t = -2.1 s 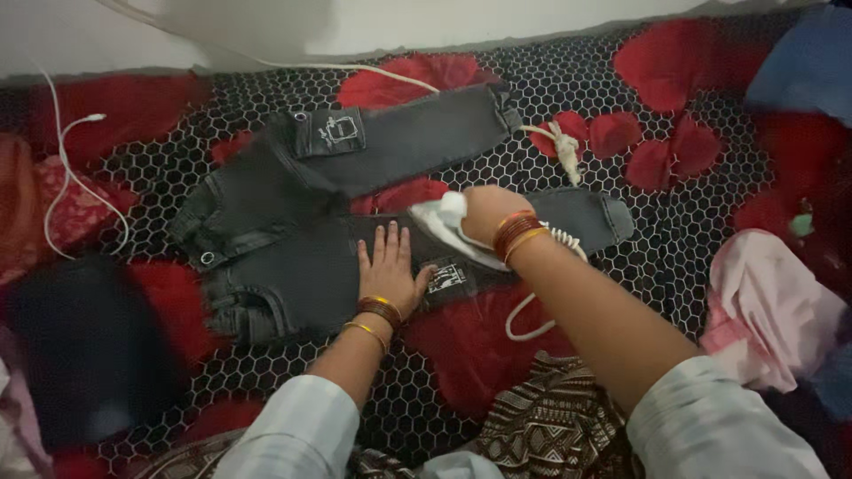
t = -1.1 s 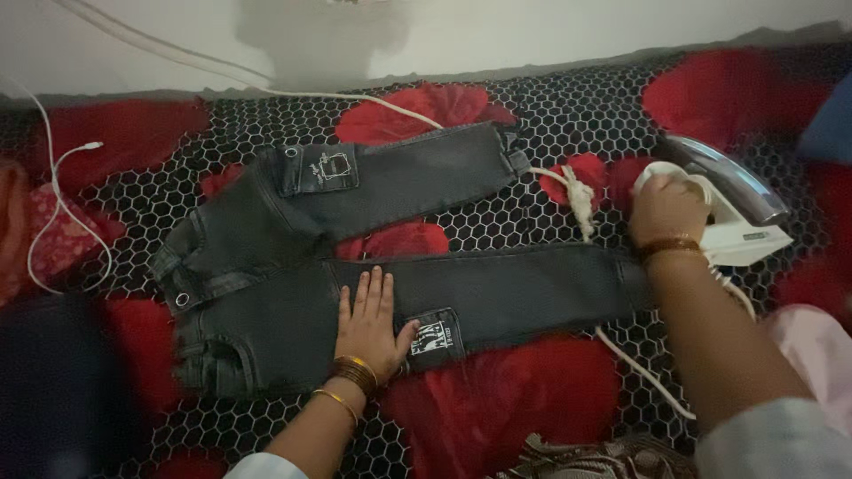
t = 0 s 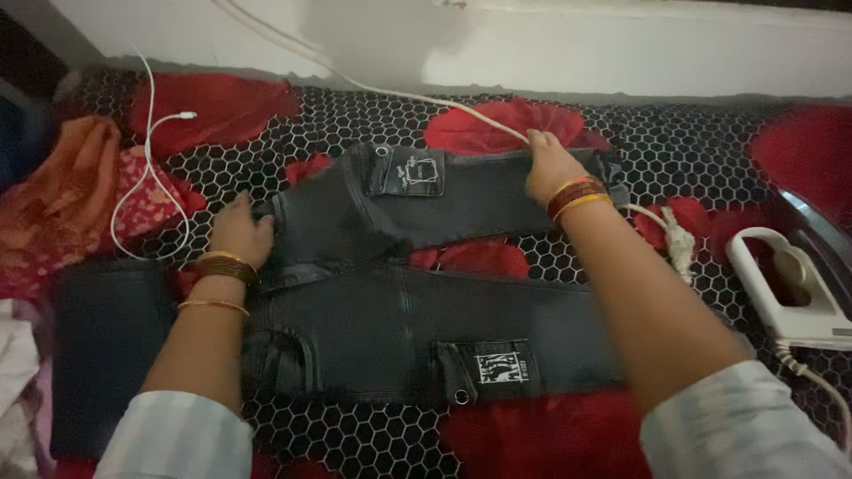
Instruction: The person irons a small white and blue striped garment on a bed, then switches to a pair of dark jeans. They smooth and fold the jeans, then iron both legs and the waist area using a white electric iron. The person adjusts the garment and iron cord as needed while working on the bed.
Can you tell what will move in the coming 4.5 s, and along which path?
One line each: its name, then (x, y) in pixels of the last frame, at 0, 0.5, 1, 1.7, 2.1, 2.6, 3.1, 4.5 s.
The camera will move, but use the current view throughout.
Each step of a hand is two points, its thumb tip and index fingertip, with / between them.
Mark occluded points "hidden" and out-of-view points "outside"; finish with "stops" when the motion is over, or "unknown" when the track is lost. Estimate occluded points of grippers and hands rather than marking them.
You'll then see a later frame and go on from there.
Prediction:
dark grey jeans: (402, 273) (407, 273) (457, 307) (465, 316) (467, 320) (462, 368) (414, 327) (380, 331)
left hand: (266, 216)/(244, 188) (252, 209)/(244, 196) (239, 315)/(243, 304) (281, 370)/(301, 330) (269, 332)/(271, 296) (210, 334)/(239, 316) (214, 289)/(207, 274) (323, 286)/(314, 280)
right hand: (541, 169)/(533, 131) (562, 166)/(567, 150) (673, 303)/(682, 290) (620, 347)/(623, 335) (638, 341)/(637, 324) (695, 309)/(683, 299) (613, 274)/(627, 249) (596, 343)/(592, 313)

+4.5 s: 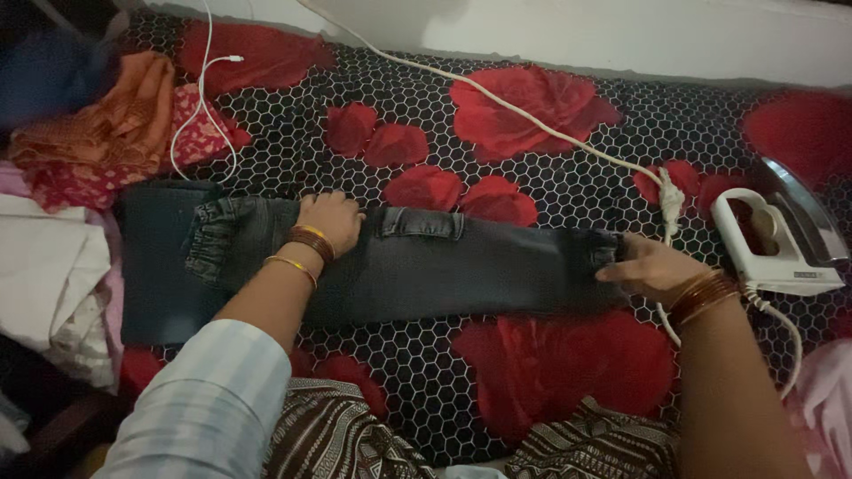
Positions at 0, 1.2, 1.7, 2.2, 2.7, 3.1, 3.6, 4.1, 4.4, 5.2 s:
dark grey jeans: (406, 266) (409, 264) (421, 261) (429, 256) (424, 253) (431, 244) (431, 244) (431, 250) (428, 250) (427, 258)
left hand: (362, 217)/(353, 212) (364, 218)/(353, 213) (377, 216)/(365, 207) (306, 210)/(290, 192) (239, 246)/(214, 241) (233, 214)/(218, 218) (231, 216)/(218, 222) (220, 207)/(207, 211) (211, 221)/(186, 213) (439, 277)/(441, 226)
right hand: (604, 280)/(602, 257) (613, 267)/(626, 274) (633, 256)/(679, 241) (438, 306)/(442, 302) (368, 315)/(371, 308) (367, 314)/(375, 307) (352, 304)/(348, 333) (370, 309)/(365, 342) (363, 316)/(371, 326) (605, 263)/(607, 261)

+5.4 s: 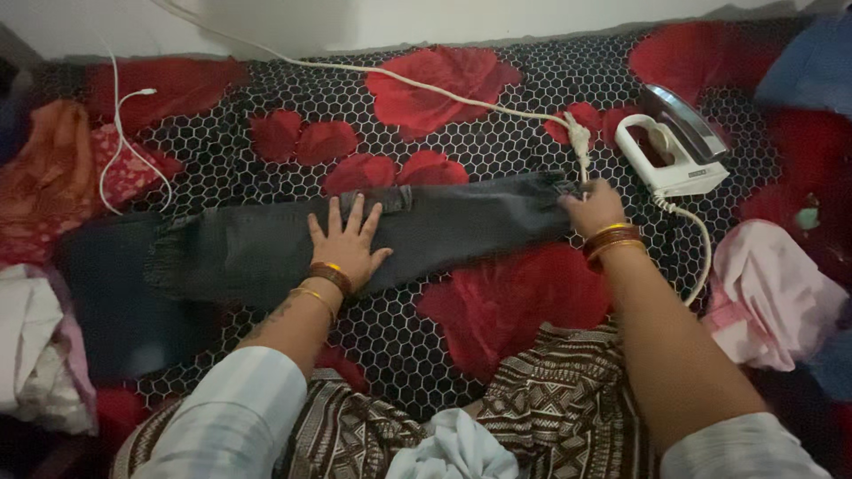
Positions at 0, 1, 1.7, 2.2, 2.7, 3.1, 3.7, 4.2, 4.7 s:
white electric iron: (675, 145) (675, 145) (675, 145) (675, 145) (689, 147) (606, 157) (459, 241) (449, 212) (462, 232)
left hand: (388, 252)/(376, 204) (382, 257)/(373, 206) (445, 239)/(448, 199) (487, 239)/(481, 200) (485, 240)/(479, 201) (454, 222)/(452, 193) (407, 231)/(398, 197) stops
right hand: (562, 200)/(583, 191) (549, 203)/(566, 210) (627, 180)/(630, 173) (627, 170)/(640, 153) (645, 154)/(658, 137) (618, 143)/(623, 138) (450, 221)/(465, 218) (444, 190)/(455, 183) (456, 207)/(469, 203)

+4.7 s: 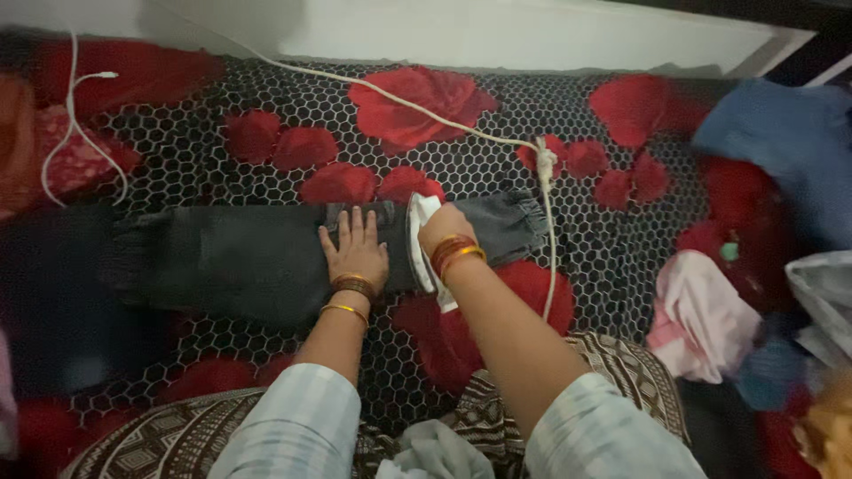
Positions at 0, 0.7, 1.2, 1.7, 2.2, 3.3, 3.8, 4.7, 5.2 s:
white electric iron: (431, 249) (433, 229) (453, 262) (482, 267) (493, 235) (495, 274) (490, 215) (431, 296) (354, 243)
left hand: (382, 244)/(369, 211) (394, 257)/(393, 219) (399, 254)/(400, 219) (428, 257)/(426, 224) (455, 270)/(439, 229) (428, 268)/(432, 228) (427, 270)/(431, 238) (328, 290)/(325, 277) (301, 299)/(306, 255)
right hand: (428, 224)/(440, 221) (432, 207)/(439, 204) (448, 238)/(463, 237) (482, 242)/(498, 237) (495, 218)/(507, 212) (498, 259)/(511, 254) (491, 197)/(498, 193) (429, 274)/(442, 265) (355, 226)/(369, 217)

